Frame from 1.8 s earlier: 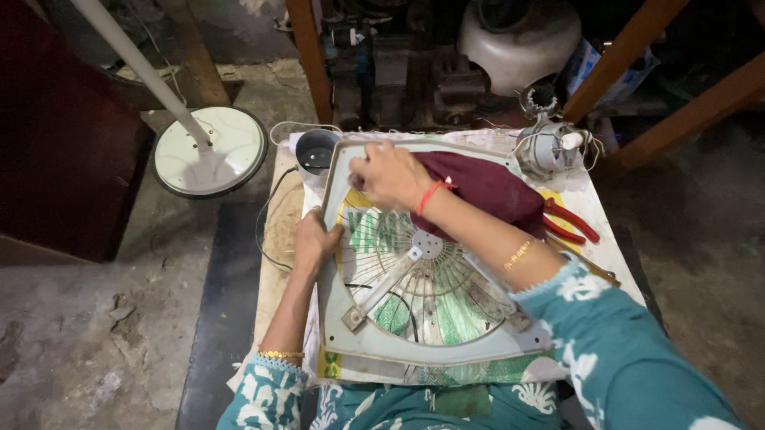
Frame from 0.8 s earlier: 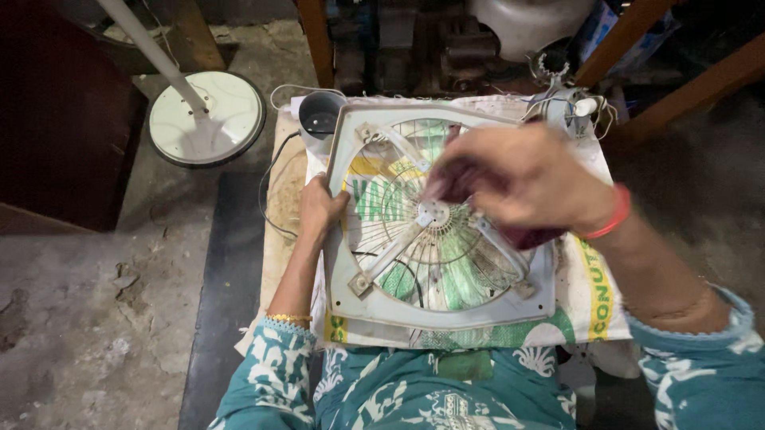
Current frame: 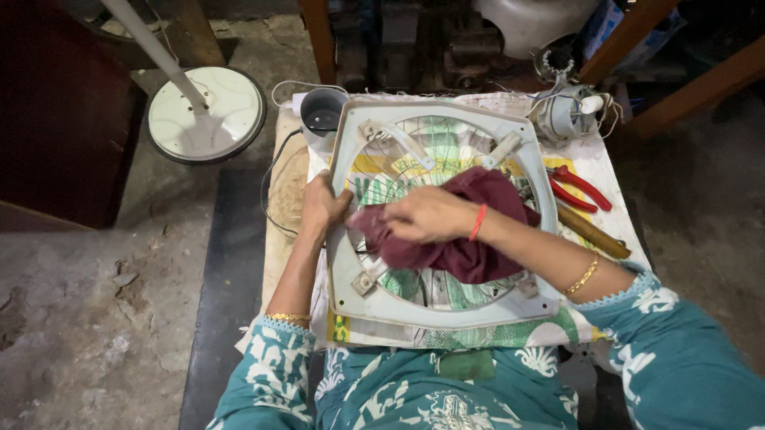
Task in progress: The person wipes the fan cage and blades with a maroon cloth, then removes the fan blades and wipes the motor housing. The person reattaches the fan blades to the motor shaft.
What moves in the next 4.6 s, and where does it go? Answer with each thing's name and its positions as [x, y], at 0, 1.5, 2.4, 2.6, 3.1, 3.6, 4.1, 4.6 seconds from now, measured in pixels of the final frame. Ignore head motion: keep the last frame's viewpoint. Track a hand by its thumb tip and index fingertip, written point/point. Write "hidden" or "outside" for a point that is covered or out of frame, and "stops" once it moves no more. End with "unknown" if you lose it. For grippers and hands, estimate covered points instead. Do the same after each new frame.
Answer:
maroon cloth: [460, 239] [528, 226] [495, 240] [509, 245] [507, 208] [479, 196] [427, 185] [468, 190]
right hand: [395, 227]/[394, 221] [519, 198]/[559, 172] [478, 228]/[470, 200] [509, 228]/[502, 207] [505, 203]/[521, 168] [461, 175]/[465, 151] [408, 158]/[387, 141] [490, 170]/[490, 148]

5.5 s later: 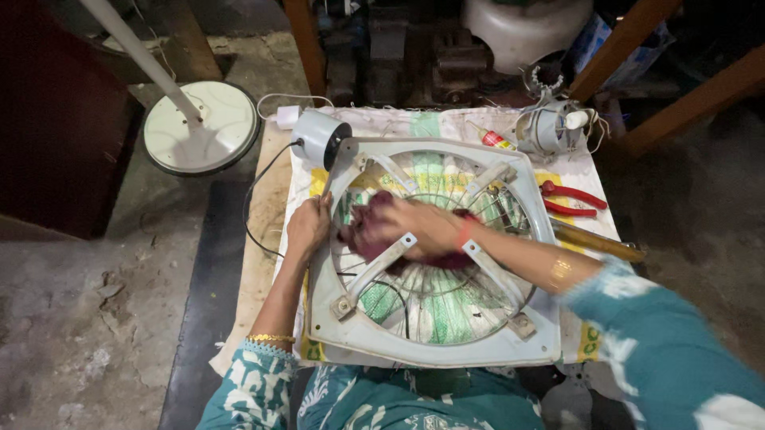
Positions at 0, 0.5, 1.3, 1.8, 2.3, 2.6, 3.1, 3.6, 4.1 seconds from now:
maroon cloth: [382, 229] [356, 247] [469, 207] [470, 250] [563, 239] [656, 251] [600, 234] [611, 237] [602, 247]
right hand: [409, 250]/[375, 232] [390, 291]/[358, 267] [498, 233]/[479, 215] [488, 287]/[479, 265] [598, 249]/[584, 213] [677, 244]/[693, 204] [584, 252]/[593, 220] [618, 214]/[649, 191] [762, 331]/outside

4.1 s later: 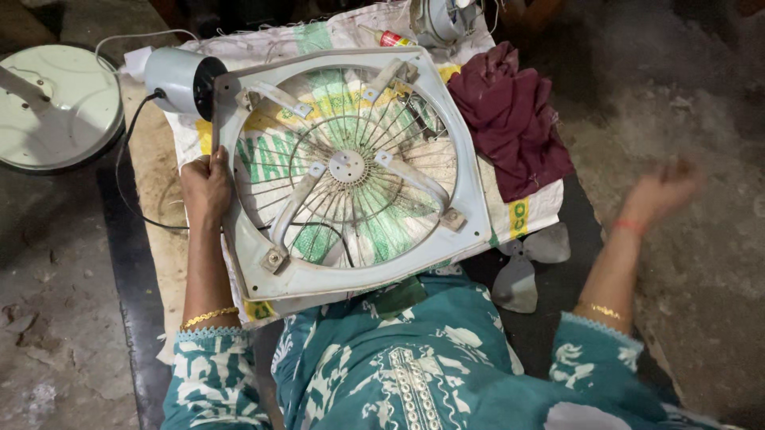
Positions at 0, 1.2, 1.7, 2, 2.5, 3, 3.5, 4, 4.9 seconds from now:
maroon cloth: [510, 119] [510, 119] [510, 119] [510, 119] [488, 114] [497, 109] [437, 134] [434, 120] [563, 166]
three-blade fan propeller: [519, 253] [539, 251] [676, 212] [577, 57] [326, 126] [332, 93] [355, 82] [340, 100] [343, 90]
left hand: [220, 148]/[224, 174] [215, 142]/[218, 167] [200, 122]/[184, 127] [333, 141]/[340, 113] [386, 165]/[364, 117] [377, 108]/[375, 85] [376, 94]/[385, 68] [348, 89]/[389, 73] [351, 84]/[395, 77]
right hand: [649, 159]/[679, 152] [483, 247]/[486, 247] [650, 254]/[653, 249] [574, 165]/[563, 137] [466, 118]/[485, 67] [482, 114]/[495, 79] [437, 127]/[444, 76] [399, 174]/[388, 131] [569, 121]/[565, 77]

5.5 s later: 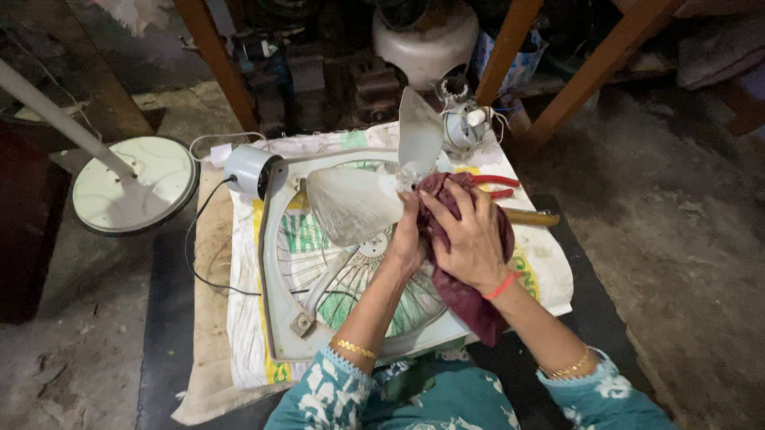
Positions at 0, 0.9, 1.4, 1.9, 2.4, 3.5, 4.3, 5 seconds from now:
maroon cloth: [464, 251] [515, 280] [472, 233] [468, 195] [492, 194] [495, 266] [459, 190] [453, 172]
three-blade fan propeller: [404, 182] [415, 185] [415, 192] [424, 199] [437, 202] [436, 185] [416, 216] [421, 219]
left hand: [404, 195]/[446, 184] [420, 185]/[451, 191] [433, 207]/[437, 193] [442, 215]/[450, 210] [452, 221]/[453, 209] [396, 216]/[408, 191] [424, 224]/[423, 204] [425, 227]/[430, 217]
right hand: [434, 234]/[424, 194] [496, 261]/[482, 233] [436, 205]/[414, 180] [449, 150]/[440, 119] [476, 154]/[470, 127] [473, 223]/[468, 205] [415, 224]/[406, 192] [434, 195]/[436, 162]

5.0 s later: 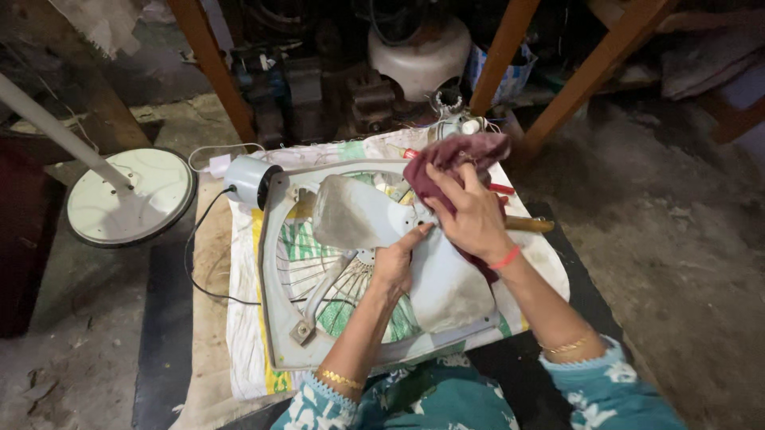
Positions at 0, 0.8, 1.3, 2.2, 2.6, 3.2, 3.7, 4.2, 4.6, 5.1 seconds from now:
maroon cloth: [452, 173] [482, 303] [519, 239] [451, 252] [459, 265] [453, 263] [466, 282] [458, 261] [503, 290] [442, 203]
three-blade fan propeller: [420, 223] [434, 192] [433, 157] [403, 192] [410, 194] [414, 191] [411, 190] [402, 191] [410, 189] [410, 224]
left hand: [423, 232]/[428, 222] [470, 190]/[398, 165] [401, 197]/[402, 192] [401, 192]/[434, 177] [393, 188]/[439, 201] [396, 194]/[435, 200] [386, 187]/[406, 170] [386, 190]/[421, 174] [387, 186]/[411, 172] [424, 230]/[421, 219]
right hand: [432, 199]/[434, 167] [445, 282]/[448, 220] [500, 200]/[490, 167] [421, 217]/[423, 178] [421, 245]/[426, 213] [428, 235]/[431, 212] [458, 250]/[465, 232] [430, 230]/[427, 196] [512, 255]/[509, 227] [426, 216]/[401, 198]

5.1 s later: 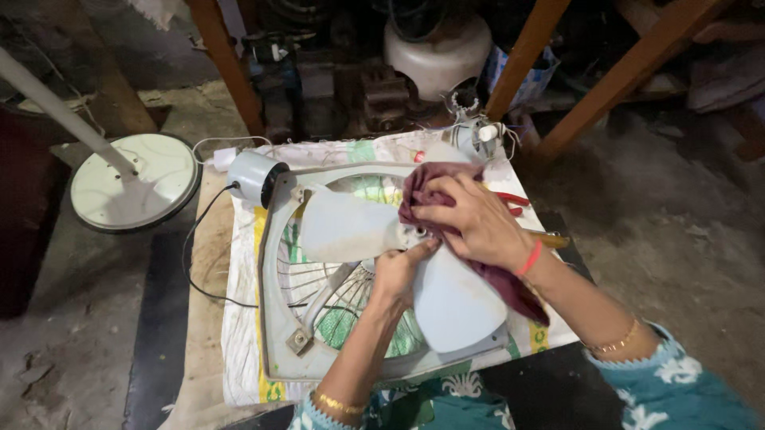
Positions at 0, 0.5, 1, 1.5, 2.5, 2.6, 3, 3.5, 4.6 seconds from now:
maroon cloth: [457, 215] [462, 228] [488, 228] [461, 229] [495, 297] [493, 301] [550, 303] [475, 240] [504, 235]
three-blade fan propeller: [420, 232] [424, 238] [425, 245] [417, 244] [423, 191] [426, 187] [411, 205] [415, 219] [426, 218]
left hand: [434, 240]/[431, 227] [434, 254]/[428, 235] [433, 262]/[431, 236] [423, 259]/[420, 239] [347, 241]/[387, 210] [364, 246]/[391, 212] [390, 206]/[403, 195] [383, 212]/[405, 207] [426, 226]/[421, 211]
right hand: [439, 227]/[413, 207] [445, 242]/[431, 223] [469, 163]/[464, 141] [428, 215]/[412, 197] [506, 247]/[500, 228] [504, 256]/[499, 237] [538, 261]/[560, 225] [418, 239]/[410, 209] [493, 194]/[496, 168]

